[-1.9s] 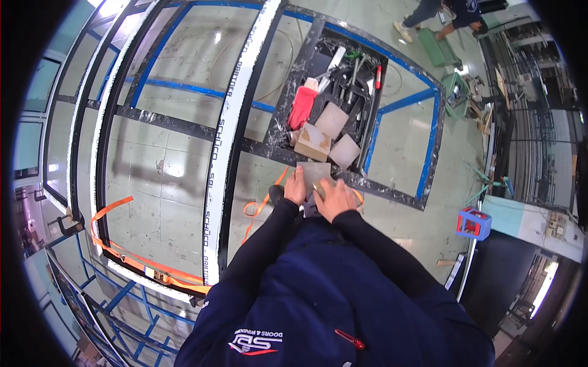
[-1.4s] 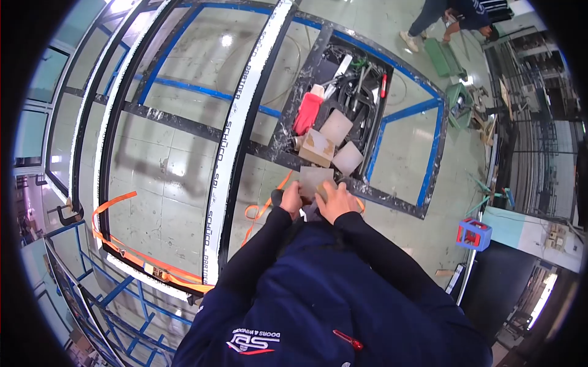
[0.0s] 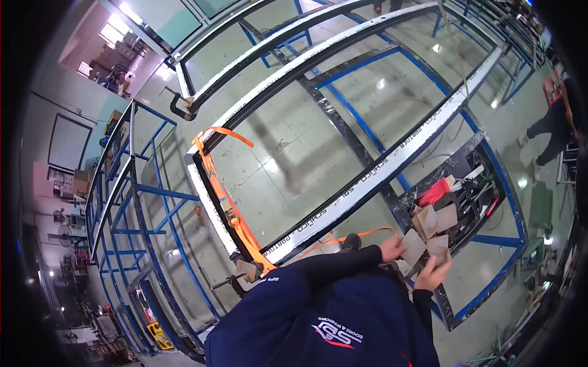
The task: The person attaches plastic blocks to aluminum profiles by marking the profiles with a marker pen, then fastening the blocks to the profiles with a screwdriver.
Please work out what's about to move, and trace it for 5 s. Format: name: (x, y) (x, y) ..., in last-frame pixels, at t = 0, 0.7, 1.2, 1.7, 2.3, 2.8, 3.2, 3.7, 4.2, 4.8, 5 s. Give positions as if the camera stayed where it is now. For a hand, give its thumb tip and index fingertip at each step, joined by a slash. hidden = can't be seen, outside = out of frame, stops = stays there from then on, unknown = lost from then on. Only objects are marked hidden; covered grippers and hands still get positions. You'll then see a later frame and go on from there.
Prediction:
large translucent square plastic block: (413, 247) (430, 220) (411, 230) (376, 258) (233, 345) (159, 331) (152, 287) (142, 191) (157, 172) (159, 193) (158, 197)
small tan square block: hidden (428, 243) (404, 249) (369, 283) (224, 355) (166, 341) (155, 300) (146, 245) (145, 182) (157, 166) (163, 157)
black C-clamp with steel screw: (473, 206) (473, 206) (476, 210) (478, 220) (304, 355) (164, 325) (156, 274) (152, 210) (149, 197) (147, 202) (144, 202)
left hand: (408, 249)/(403, 248) (417, 223)/(423, 226) (408, 219)/(412, 229) (366, 256)/(375, 256) (217, 338)/(233, 324) (154, 330)/(157, 326) (145, 285)/(154, 286) (134, 191)/(146, 189) (153, 167)/(159, 167) (165, 157)/(167, 163) (167, 153)/(171, 152)
right hand: (422, 255)/(435, 250) (431, 250)/(451, 243) (472, 217)/(483, 208) (474, 214)/(474, 208) (308, 357)/(305, 347) (164, 329)/(164, 322) (152, 273)/(154, 269) (140, 210)/(151, 207) (146, 187)/(153, 191) (153, 197)/(158, 200) (152, 199)/(156, 202)

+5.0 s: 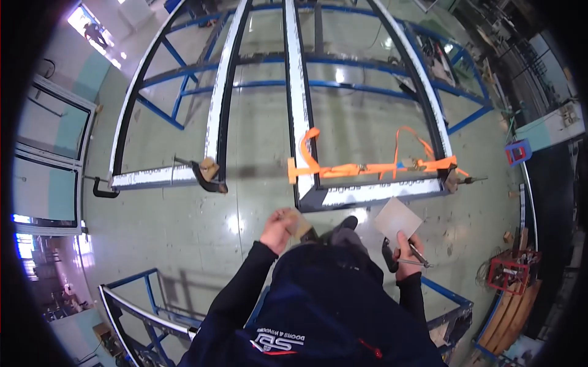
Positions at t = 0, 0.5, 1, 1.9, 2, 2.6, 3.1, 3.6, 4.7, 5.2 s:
large translucent square plastic block: (398, 221) (390, 229) (380, 228) (338, 236) (332, 238) (286, 238) (291, 208) (299, 205) (295, 203) hidden
small tan square block: (299, 225) (309, 199) stops
black C-clamp with steel screw: (396, 255) (387, 262) (383, 261) (364, 257) (361, 261) (370, 247) (372, 257) (341, 231) (316, 222) (311, 208)
left hand: (294, 217)/(293, 210) (302, 191)/(295, 190) (298, 199)/(297, 197) (330, 237)/(328, 227) (331, 242)/(326, 225) (271, 232)/(276, 230) (281, 201)/(290, 199) (287, 190)/(300, 190) (290, 187)/(301, 192) (292, 185)/(302, 191)
right hand: (401, 232)/(399, 233) (394, 241)/(392, 239) (384, 238)/(383, 239) (346, 245)/(348, 244) (343, 247)/(343, 241) (366, 250)/(375, 240) (381, 251)/(387, 242) (346, 233)/(350, 225) (318, 226)/(323, 221) (311, 209)/(313, 203)

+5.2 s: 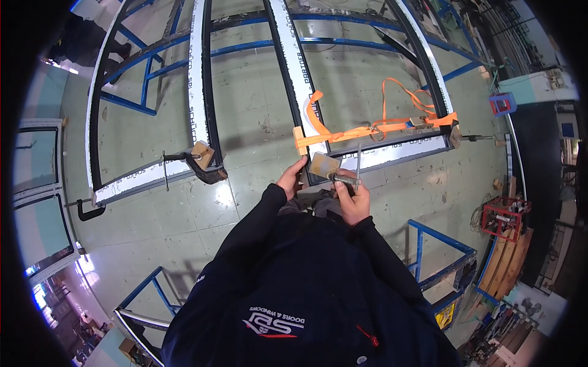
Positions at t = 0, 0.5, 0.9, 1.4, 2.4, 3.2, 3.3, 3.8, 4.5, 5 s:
right hand: (337, 184)/(338, 177) (327, 176)/(331, 168) (330, 172)/(333, 165) (327, 173)/(332, 165) (331, 175)/(337, 164) (328, 174)/(334, 164) stops

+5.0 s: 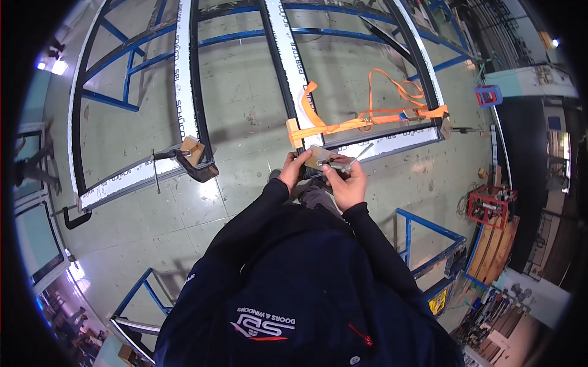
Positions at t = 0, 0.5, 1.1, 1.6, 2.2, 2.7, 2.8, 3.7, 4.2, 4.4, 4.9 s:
black C-clamp with steel screw: (330, 169) (328, 174) (335, 178) (332, 176) (334, 182) (333, 177) stops
left hand: (309, 151)/(305, 154) (303, 166)/(297, 160) (340, 199)/(336, 185) (344, 196)/(334, 183) (345, 194)/(334, 181) (316, 179)/(302, 176) (316, 175)/(301, 173) (321, 184)/(314, 179) (346, 176)/(342, 180) stops
right hand: (326, 168)/(333, 157) (327, 170)/(332, 162) (352, 178)/(375, 156) (348, 163)/(354, 160) (330, 179)/(339, 180) (368, 140)/(355, 143) (369, 143)/(360, 145) (363, 170)/(350, 149) (332, 160)/(341, 177) (333, 175)/(333, 169) (357, 200)/(348, 179)

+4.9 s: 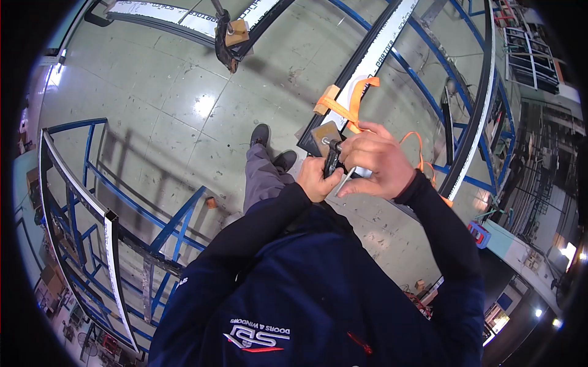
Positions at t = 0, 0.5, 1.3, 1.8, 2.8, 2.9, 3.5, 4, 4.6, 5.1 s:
left hand: (341, 172)/(332, 175) (319, 161)/(316, 157) (313, 143)/(308, 142) (309, 148)/(306, 145) (307, 143)/(304, 146) (307, 145)/(303, 147) (309, 152)/(305, 147) (342, 178)/(342, 163) (340, 167)/(335, 157) (340, 168)/(336, 152)
right hand: (342, 195)/(351, 166) (365, 156)/(383, 136) (378, 157)/(379, 161) (378, 157)/(379, 161) (377, 159)/(381, 161) (379, 158)/(383, 160) (322, 155)/(349, 138) (319, 163)/(347, 139) (386, 137)/(389, 115) (339, 156)/(342, 142)

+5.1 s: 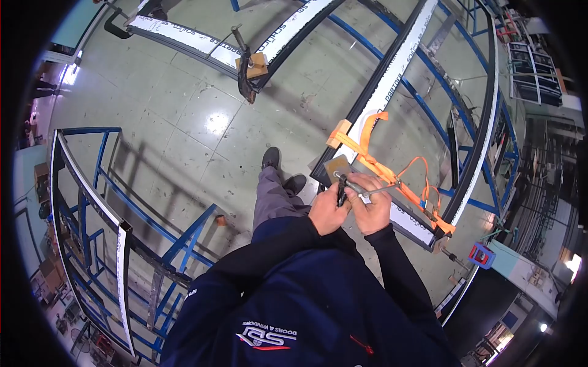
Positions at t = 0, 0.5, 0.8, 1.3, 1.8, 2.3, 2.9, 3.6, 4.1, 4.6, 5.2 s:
black C-clamp with steel screw: (343, 191) (343, 189) (343, 190) (343, 190) (342, 191) (340, 191) (343, 189) (333, 199) stops
left hand: (349, 199)/(346, 184) (351, 198)/(346, 189) (350, 199)/(345, 190) (350, 199)/(343, 194) (349, 197)/(342, 191) (351, 209)/(343, 198) (347, 207)/(343, 202) (346, 202)/(342, 198) (325, 181)/(319, 172) (319, 175)/(319, 173) (318, 178)/(316, 174)
right hand: (349, 190)/(352, 178) (351, 191)/(356, 179) (359, 189)/(367, 175) (374, 212)/(378, 204) (349, 189)/(343, 188) (356, 227)/(358, 196) (334, 196)/(353, 190) (319, 195)/(338, 200) (381, 160)/(371, 163) (389, 199)/(391, 202) (390, 199)/(391, 203)

